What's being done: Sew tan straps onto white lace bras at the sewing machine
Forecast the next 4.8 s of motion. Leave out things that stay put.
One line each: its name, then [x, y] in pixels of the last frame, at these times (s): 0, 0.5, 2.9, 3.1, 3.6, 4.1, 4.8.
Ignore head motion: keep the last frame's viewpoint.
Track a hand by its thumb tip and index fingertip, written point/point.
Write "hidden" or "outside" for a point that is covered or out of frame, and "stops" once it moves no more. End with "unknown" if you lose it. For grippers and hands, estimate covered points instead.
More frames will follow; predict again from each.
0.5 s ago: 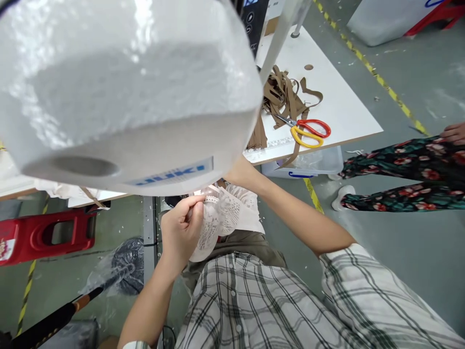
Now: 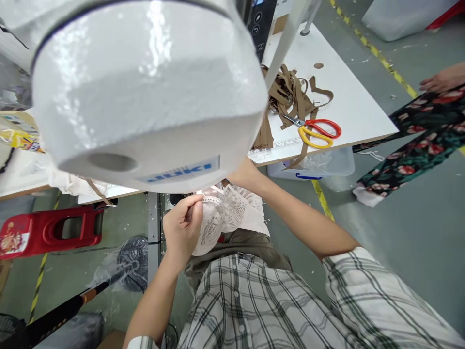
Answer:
white lace bra: [218, 215] [215, 215] [214, 210] [216, 210] [212, 212] [212, 225] [207, 265]
left hand: [198, 204]/[202, 199] [194, 204]/[198, 195] [193, 198]/[200, 194] [192, 198]/[200, 194] [187, 197]/[195, 195] [197, 223]/[179, 235] [199, 256]/[209, 255]

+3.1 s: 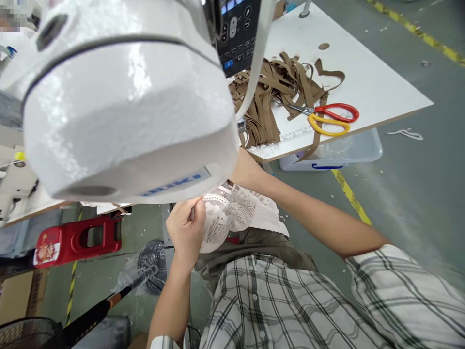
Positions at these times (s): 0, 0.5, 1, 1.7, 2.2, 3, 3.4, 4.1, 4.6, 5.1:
white lace bra: [224, 213] [219, 215] [221, 228] [220, 269] [210, 278] [205, 287] [207, 288] [220, 278] [239, 266] [254, 268]
tan strap: hidden hidden hidden [220, 217] [201, 230] [193, 256] [193, 253] [185, 268] hidden hidden
left hand: [199, 202]/[205, 198] [194, 202]/[201, 199] [205, 227]/[190, 241] [211, 261]/[221, 259] [193, 256]/[203, 241] [191, 263]/[194, 272] [188, 261]/[192, 273] [171, 277]/[178, 287] [229, 245]/[233, 246] [225, 230]/[232, 224]

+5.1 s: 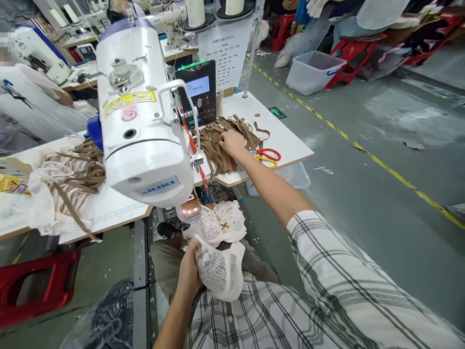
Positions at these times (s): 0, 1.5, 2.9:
white lace bra: [219, 269] [219, 287] [195, 243]
tan strap: [222, 142] hidden [193, 208]
left hand: [197, 238]/[204, 235] [213, 249]/[212, 263] [187, 223]/[193, 217]
right hand: [218, 141]/[221, 140] [212, 232]/[214, 238] [185, 191]/[191, 192]

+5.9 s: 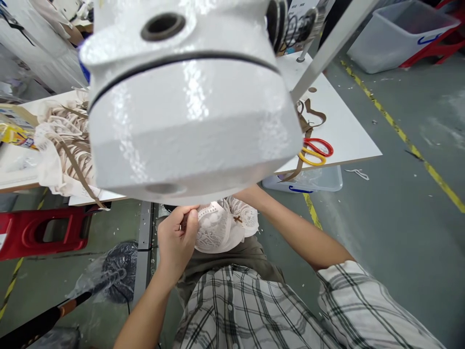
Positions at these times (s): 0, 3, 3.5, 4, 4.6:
white lace bra: [217, 225] [230, 218] [221, 220] [220, 219] [252, 243]
left hand: [193, 212]/[198, 208] [217, 221]/[211, 202] [202, 208]/[199, 202] [195, 207]/[196, 208] [221, 236]/[224, 237]

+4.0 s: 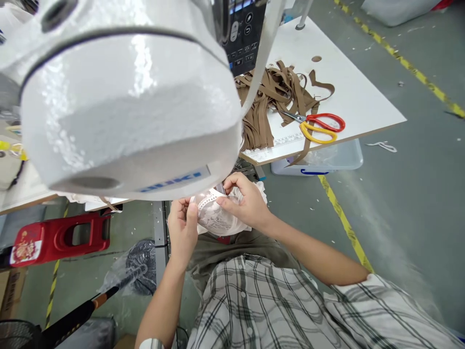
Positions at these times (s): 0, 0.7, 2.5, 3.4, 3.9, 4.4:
white lace bra: [219, 211] [254, 232] [341, 279] hidden hidden hidden
left hand: [193, 202]/[195, 203] [221, 228]/[225, 228] [291, 275]/[273, 244] [191, 233]/[185, 225] [219, 225]/[180, 203] [217, 225]/[195, 209]
right hand: [217, 199]/[227, 191] [239, 213]/[232, 207] [359, 242]/[326, 213] [246, 173]/[248, 164] [237, 171]/[237, 162] [237, 284]/[237, 272]

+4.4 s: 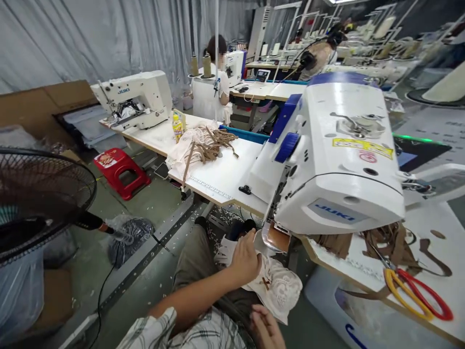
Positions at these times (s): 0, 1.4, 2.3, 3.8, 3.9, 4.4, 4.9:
small blue tool: hidden hidden hidden hidden hidden [157, 184] [170, 216]
left hand: [262, 256]/[258, 231] [251, 285]/[256, 283] [231, 250]/[230, 243] [176, 189]/[174, 186] [178, 188]/[175, 185] [156, 183]/[156, 185] [170, 215]/[166, 216]
right hand: [251, 311]/[248, 306] [260, 272]/[253, 273] [250, 267]/[248, 260] [187, 229]/[188, 230] [188, 228]/[189, 229] [173, 186]/[175, 186] [171, 210]/[172, 211]

